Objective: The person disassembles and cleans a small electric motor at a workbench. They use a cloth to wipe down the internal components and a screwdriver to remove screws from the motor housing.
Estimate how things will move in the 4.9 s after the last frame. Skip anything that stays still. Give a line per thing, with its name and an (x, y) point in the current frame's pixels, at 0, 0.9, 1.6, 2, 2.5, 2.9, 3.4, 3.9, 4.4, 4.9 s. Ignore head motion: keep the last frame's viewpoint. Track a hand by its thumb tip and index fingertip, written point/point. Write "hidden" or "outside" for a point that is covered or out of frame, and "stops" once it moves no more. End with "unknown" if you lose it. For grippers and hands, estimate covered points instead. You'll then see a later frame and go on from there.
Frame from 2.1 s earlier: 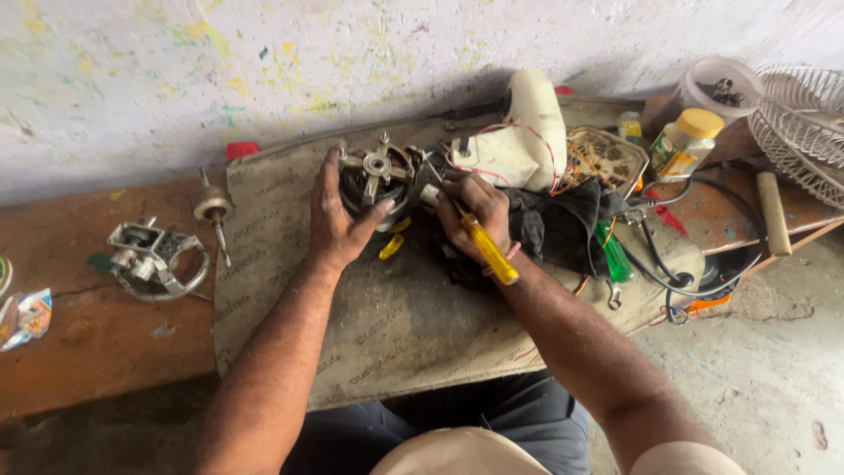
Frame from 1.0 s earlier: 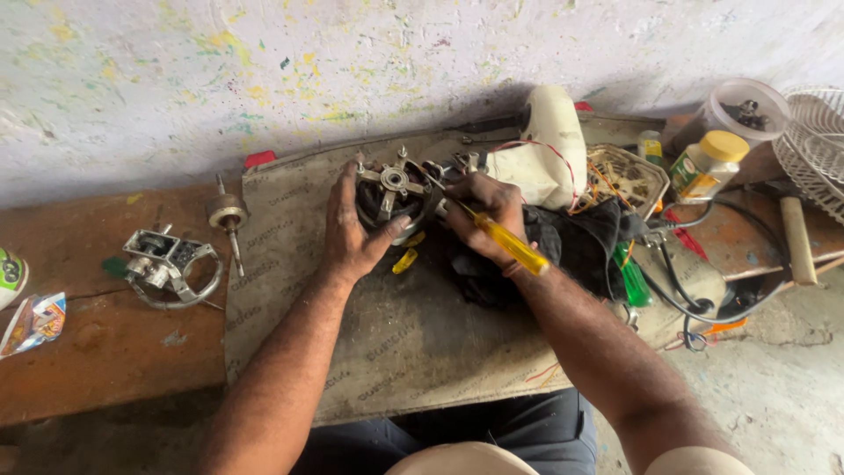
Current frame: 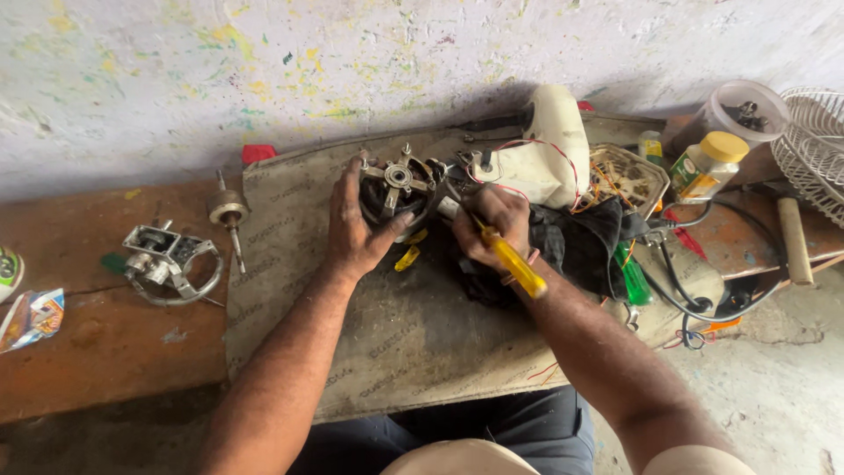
small electric motor: (397, 191) (398, 195) (395, 192) (395, 190) (376, 196) (392, 209) (396, 198) (390, 191) stops
yellow-handled screwdriver: (502, 252) (463, 137) (555, 184) (567, 220) (573, 140) (503, 111) (554, 238) (540, 186) (532, 195) (498, 214)
cream plastic fan housing with wires: (546, 156) (546, 156) (526, 160) (545, 153) (528, 135) (531, 135) (537, 113) stops
left hand: (410, 214)/(359, 154) (414, 219)/(362, 157) (413, 219)/(356, 153) (418, 234)/(353, 148) (391, 208)/(344, 150) (396, 199)/(377, 164) (387, 176)/(372, 167) (378, 167)/(374, 160) stops
right hand: (461, 214)/(469, 208) (431, 165)/(439, 155) (548, 126)/(544, 119) (567, 196)/(585, 172) (572, 99)/(581, 74) (487, 87)/(493, 62) (504, 197)/(499, 208) (482, 173)/(480, 173) (473, 180)/(475, 179) (461, 185)/(464, 182)

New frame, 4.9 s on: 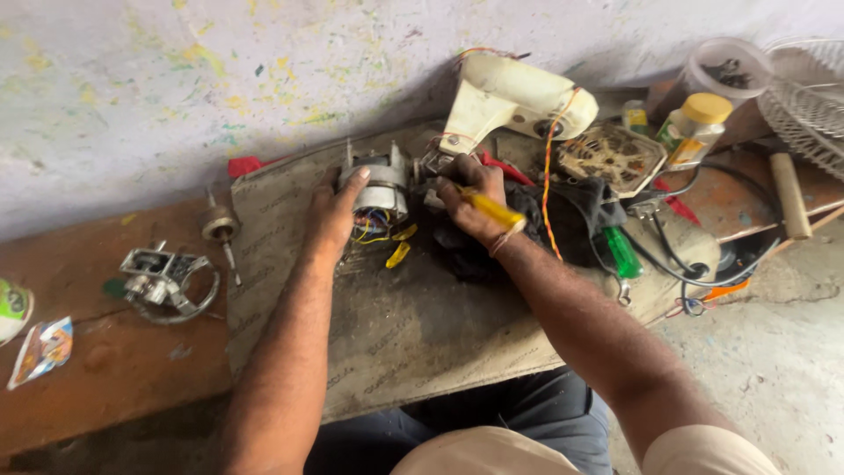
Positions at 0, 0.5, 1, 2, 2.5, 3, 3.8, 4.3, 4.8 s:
yellow-handled screwdriver: (485, 205) (500, 191) (512, 183) (492, 200) (505, 183) (502, 209) (526, 175) (524, 185) (516, 194)
right hand: (445, 180)/(448, 176) (455, 166)/(456, 165) (458, 162)/(458, 160) (450, 173)/(451, 173) (454, 170)/(455, 172) (451, 188)/(451, 187) (460, 167)/(459, 174) (462, 180)/(459, 183) (462, 187)/(458, 191)

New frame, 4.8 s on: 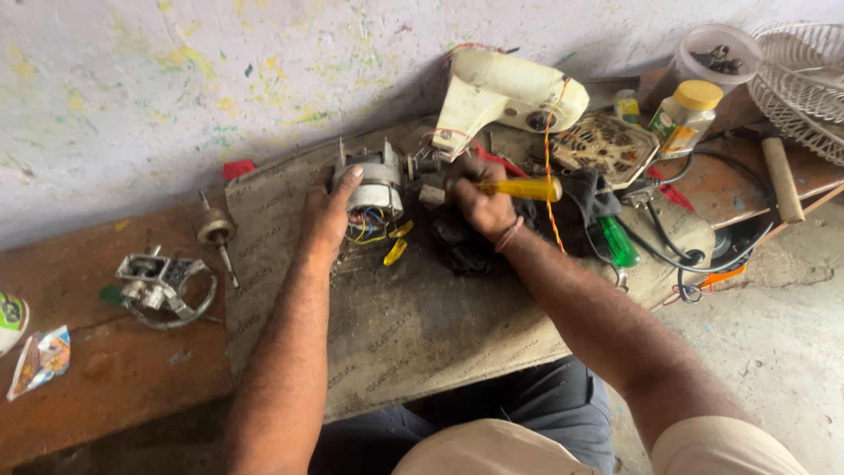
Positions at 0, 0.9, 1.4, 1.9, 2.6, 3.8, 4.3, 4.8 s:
yellow-handled screwdriver: (512, 187) (382, 253) (312, 254) (249, 254) (245, 283) stops
black cloth rag: (468, 240) (468, 240) (493, 219) (547, 172) (485, 177) (476, 165) (469, 164) (477, 162)
left hand: (356, 170)/(357, 164) (399, 278)/(389, 245) (255, 299)/(230, 254) (268, 271)/(247, 241) (385, 148)/(360, 144) (374, 153)/(357, 149) stops
right hand: (458, 182)/(454, 186) (430, 230)/(425, 188) (515, 222)/(540, 180) (572, 155)/(592, 138) (422, 182)/(405, 136) (435, 180)/(419, 154) (459, 162)/(444, 139) (413, 186)/(406, 156)

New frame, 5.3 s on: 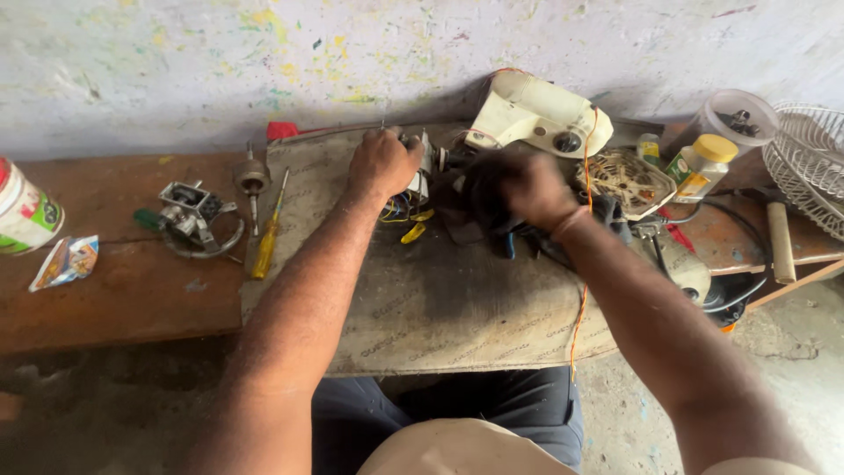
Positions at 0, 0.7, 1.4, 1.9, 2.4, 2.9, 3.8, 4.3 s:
black cloth rag: (494, 189) (498, 161) (508, 150) (550, 168) (509, 168) (508, 155) (509, 157) (508, 111)
right hand: (508, 180)/(487, 157) (447, 182)/(439, 140) (506, 149)/(511, 109) (489, 177)/(486, 154) (457, 173)/(443, 141) (466, 138)/(452, 118) (449, 170)/(442, 152) (490, 86)/(519, 70)

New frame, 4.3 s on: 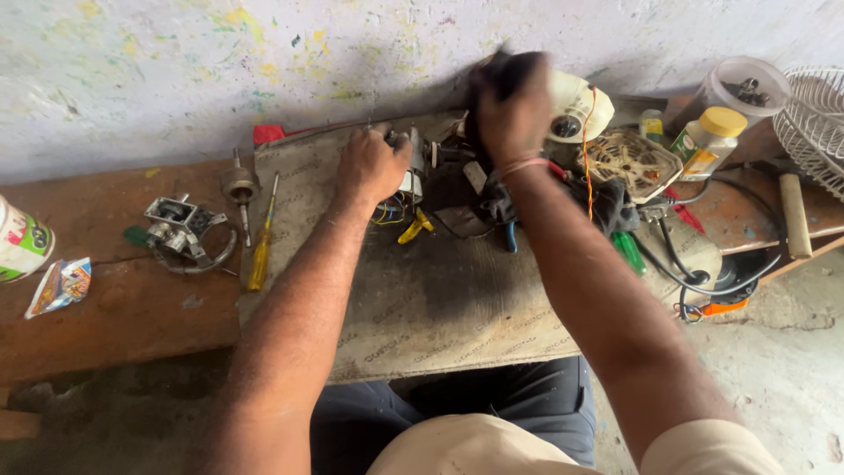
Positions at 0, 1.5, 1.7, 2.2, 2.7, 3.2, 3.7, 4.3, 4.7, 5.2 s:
black cloth rag: (498, 106) (513, 159) (495, 164) (487, 167) (506, 151) (505, 156) (517, 160) (510, 166) stops
right hand: (478, 80)/(507, 61) (457, 138)/(463, 118) (427, 172)/(424, 143) (489, 171)/(475, 152) (438, 184)/(431, 143) (446, 200)/(440, 184) (447, 175)/(446, 149) (427, 174)/(431, 159) (466, 205)/(452, 187) (438, 167)/(444, 144)

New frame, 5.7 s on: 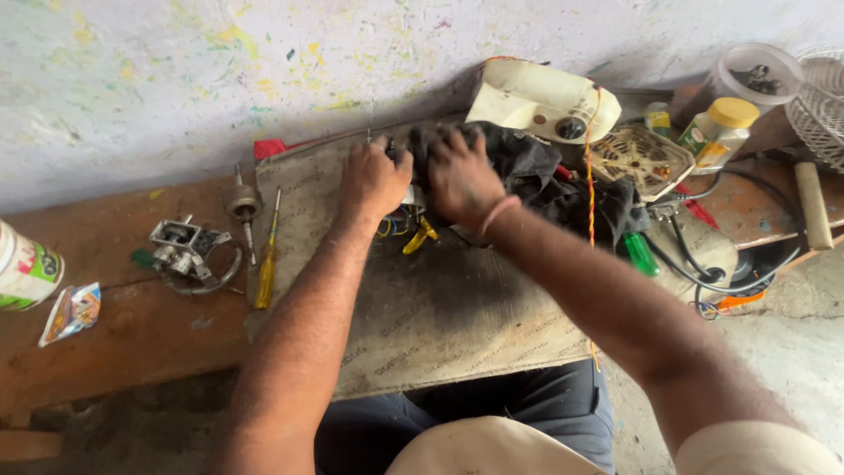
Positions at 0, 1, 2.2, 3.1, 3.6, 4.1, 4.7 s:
black cloth rag: (514, 164) (525, 163) (517, 135) (529, 154) (527, 138) (520, 168) (499, 145)
right hand: (434, 177)/(431, 156) (455, 175)/(454, 160) (456, 165)/(461, 156) (449, 159)/(454, 156) (461, 162)/(469, 157) (440, 167)/(429, 144) (492, 129)/(497, 122)

